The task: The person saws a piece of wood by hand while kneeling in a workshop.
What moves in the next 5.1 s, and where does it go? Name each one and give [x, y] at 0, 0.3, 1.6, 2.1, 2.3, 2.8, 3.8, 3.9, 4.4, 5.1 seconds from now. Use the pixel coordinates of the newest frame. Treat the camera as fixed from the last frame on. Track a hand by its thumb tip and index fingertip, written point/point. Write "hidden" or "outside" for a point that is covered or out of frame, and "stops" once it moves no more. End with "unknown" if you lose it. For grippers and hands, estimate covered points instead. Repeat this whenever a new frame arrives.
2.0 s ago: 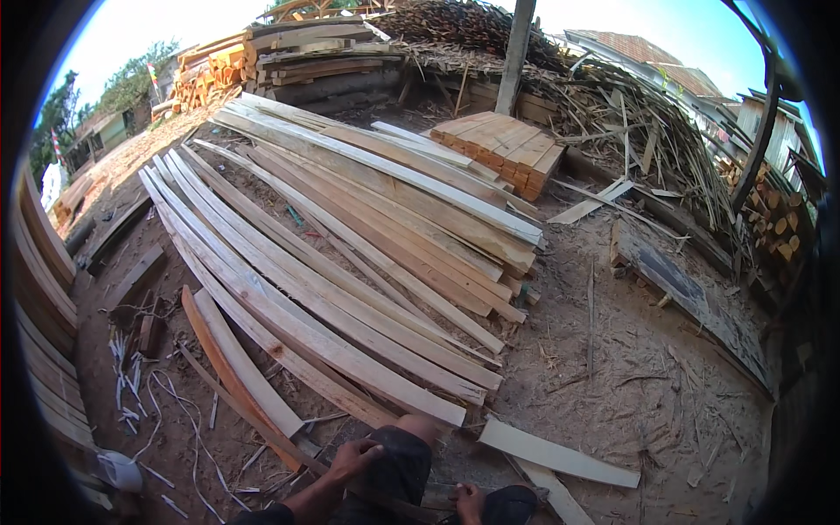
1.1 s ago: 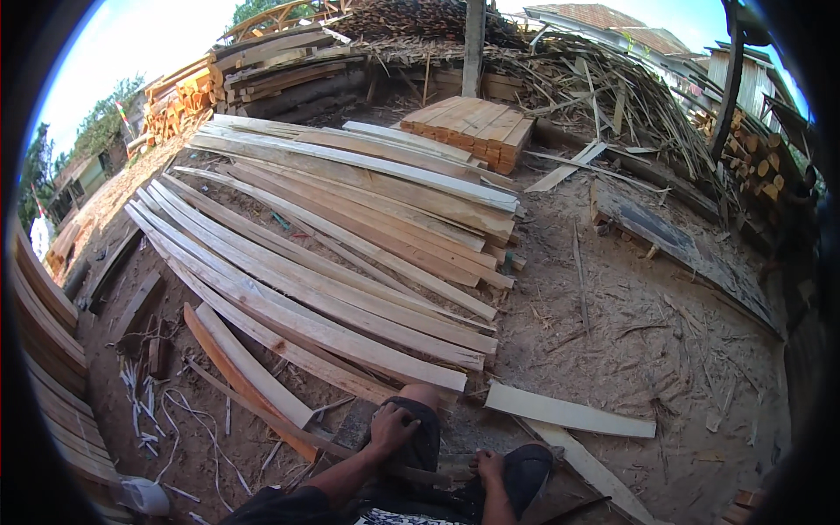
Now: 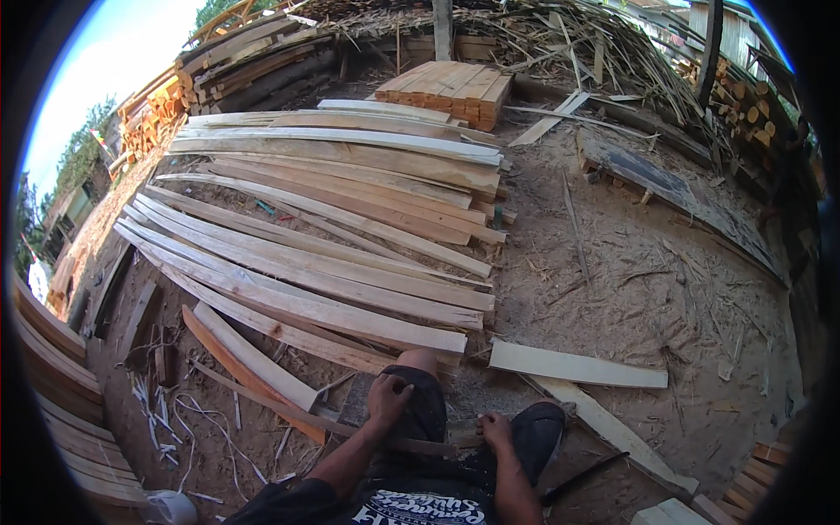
long pale wooden plank: [352, 155] [352, 155] [398, 172] [357, 190] [323, 212] [274, 293] [285, 345] [285, 363] [294, 385] [333, 384]
left hand: [412, 388]/[405, 386] [413, 382]/[401, 376] [447, 305]/[429, 291] [450, 312]/[433, 299] [443, 294]/[430, 286] [309, 326]/[342, 308] [306, 345]/[337, 343] [314, 364]/[346, 361] [330, 402]/[368, 393] [451, 425]/[464, 429]
right hand: [479, 417]/[478, 418] [479, 418]/[478, 421] [506, 193]/[512, 196] [475, 263]/[475, 268] [462, 323]/[461, 317] [517, 455]/[508, 429] [588, 524]/[616, 503] outside/[616, 510] [619, 514]/[638, 497] [610, 436]/[622, 434]

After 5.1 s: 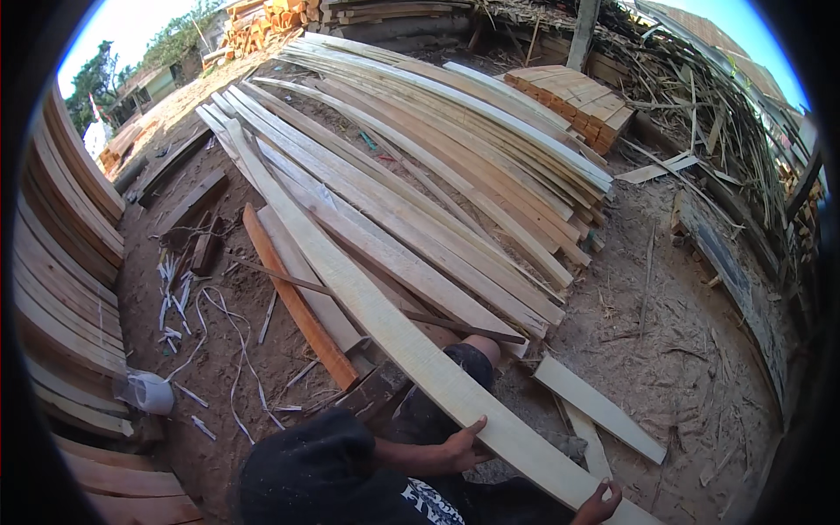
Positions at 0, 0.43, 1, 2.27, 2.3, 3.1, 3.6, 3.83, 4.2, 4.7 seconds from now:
long pale wooden plank: [400, 341] [461, 401] [557, 477] [557, 477] [557, 477] [557, 477] [498, 431] [458, 398] [510, 418] [516, 391]
dark brown wooden stick: [374, 304] [396, 312] [395, 272] [718, 377] [720, 399] [584, 498] [568, 478] [550, 467] stops
curved hand saw with wooden handle: hidden hidden hidden outside outside outside outside outside outside [538, 513]
left hand: [482, 418]/[488, 426] [465, 333]/[458, 343] [408, 259]/[416, 260] [613, 425]/[610, 418] [587, 430]/[586, 420] [480, 440]/[492, 424] [467, 388]/[474, 371] [415, 324]/[399, 322] [470, 337]/[445, 333] [528, 358]/[499, 348]
right hand: [607, 481]/[615, 484] [555, 502]/[557, 503] [529, 506]/[530, 507] outside/[530, 522] [540, 523]/[533, 519] [551, 505]/[543, 503] [580, 506]/[568, 504] [584, 503]/[575, 499] [631, 505]/[620, 495] [486, 510]/[495, 520]

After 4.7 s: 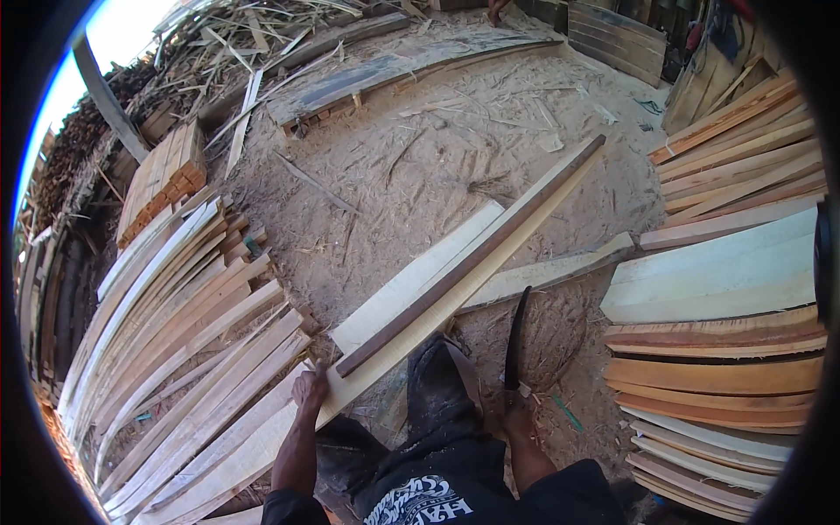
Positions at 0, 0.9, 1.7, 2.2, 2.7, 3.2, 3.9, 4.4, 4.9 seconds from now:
long pale wooden plank: [348, 385] [321, 402] [338, 390] [333, 387] [332, 372] [335, 359] [339, 361] [333, 364] [327, 365]
dark brown wooden stick: [475, 259] [476, 265] [578, 290] stops
curved hand saw with wooden handle: [512, 361] [533, 316] [361, 397] [330, 368] [364, 417] [350, 402] [335, 387] [341, 404] [351, 421]
left hand: [321, 361]/[312, 380] [364, 373]/[351, 356] [347, 350]/[346, 366] [341, 345]/[337, 365] [333, 345]/[328, 363] [327, 339]/[323, 358] [319, 344]/[320, 359] [311, 349]/[315, 363] [306, 354]/[311, 366]
right hand: [497, 407]/[515, 395] [517, 392]/[522, 377] [398, 436]/[402, 413] [362, 393]/[365, 368] [391, 444]/[387, 415] [375, 427]/[367, 399] [366, 417]/[360, 392] [374, 436]/[367, 409] [391, 463]/[382, 434]

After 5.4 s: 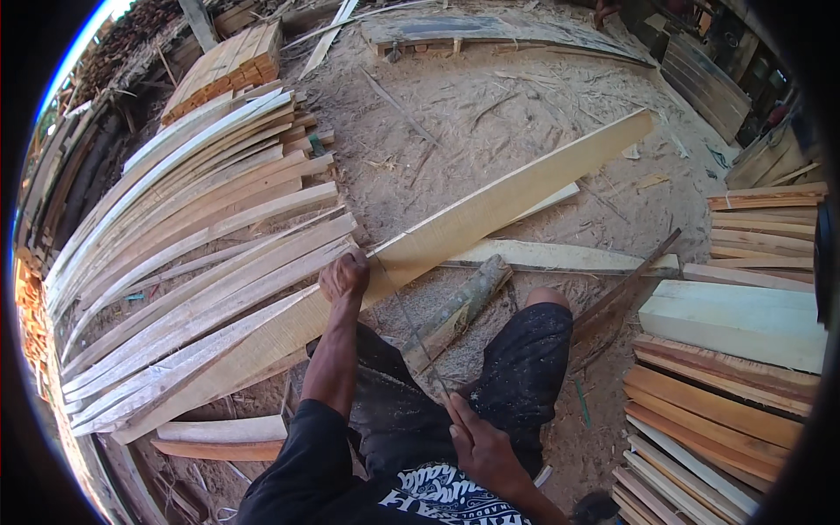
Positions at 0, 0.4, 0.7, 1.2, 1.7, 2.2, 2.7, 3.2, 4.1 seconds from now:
long pale wooden plank: [387, 269] [406, 263] [406, 257] [405, 259] [400, 260] [393, 266] [407, 266] [410, 254] [406, 258]
curved hand saw with wooden handle: [427, 357] [438, 354] [438, 364] [432, 359] [426, 351] [426, 353] [444, 366] [418, 333] [419, 336]
left hand: [356, 249]/[354, 266] [378, 251]/[367, 263] [371, 252]/[354, 264] [372, 250]/[353, 268] [364, 251]/[353, 264] [357, 253]/[350, 265] [377, 274]/[367, 261] [380, 288]/[359, 265] [381, 285]/[360, 261]
right hand: [444, 413]/[448, 377] [467, 445]/[473, 413] [464, 437]/[467, 402] [461, 438]/[466, 402] [455, 438]/[454, 397] [461, 450]/[462, 408] [468, 451]/[470, 417] [451, 433]/[454, 398] [454, 437]/[457, 402]

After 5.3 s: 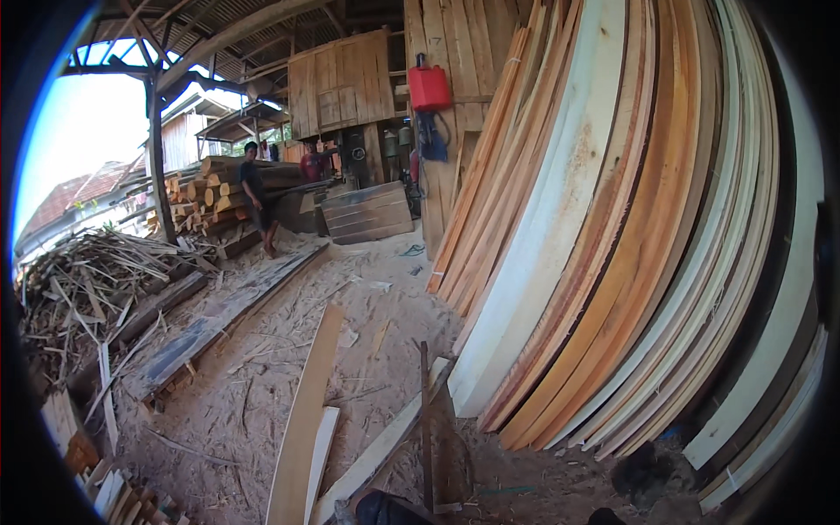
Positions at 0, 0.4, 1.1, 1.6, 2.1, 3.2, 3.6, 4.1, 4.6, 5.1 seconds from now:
long pale wooden plank: [295, 472] outside outside outside outside outside outside outside outside outside

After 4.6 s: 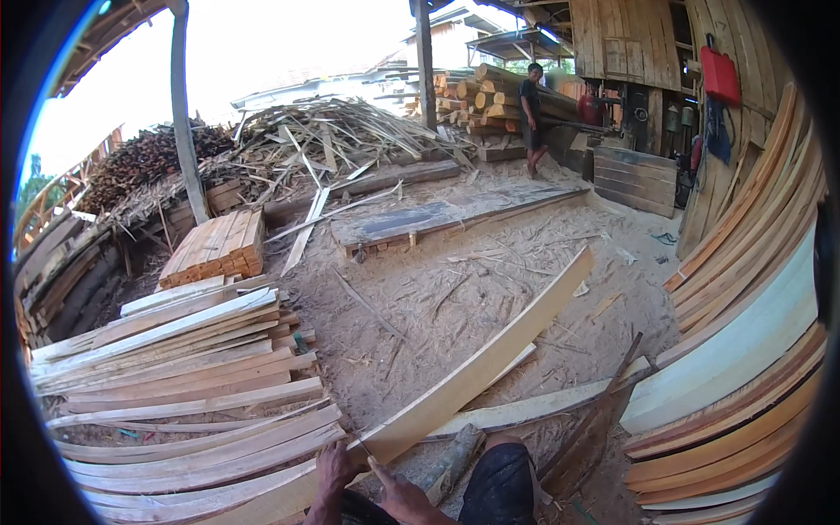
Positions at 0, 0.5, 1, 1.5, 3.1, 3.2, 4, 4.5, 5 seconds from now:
long pale wooden plank: [385, 442] [346, 462] [386, 434] [391, 435] [378, 441] [384, 440] [375, 443] stops
curved hand saw with wooden handle: [369, 454] [362, 446] [364, 443] [373, 447] [407, 500] [411, 502] [400, 489] [407, 501] [397, 495]
right hand: [377, 487]/[374, 455] [385, 486]/[374, 456] [380, 481]/[372, 450] [388, 484]/[378, 450] outside outside/[440, 521] [411, 522]/[422, 491] outside outside

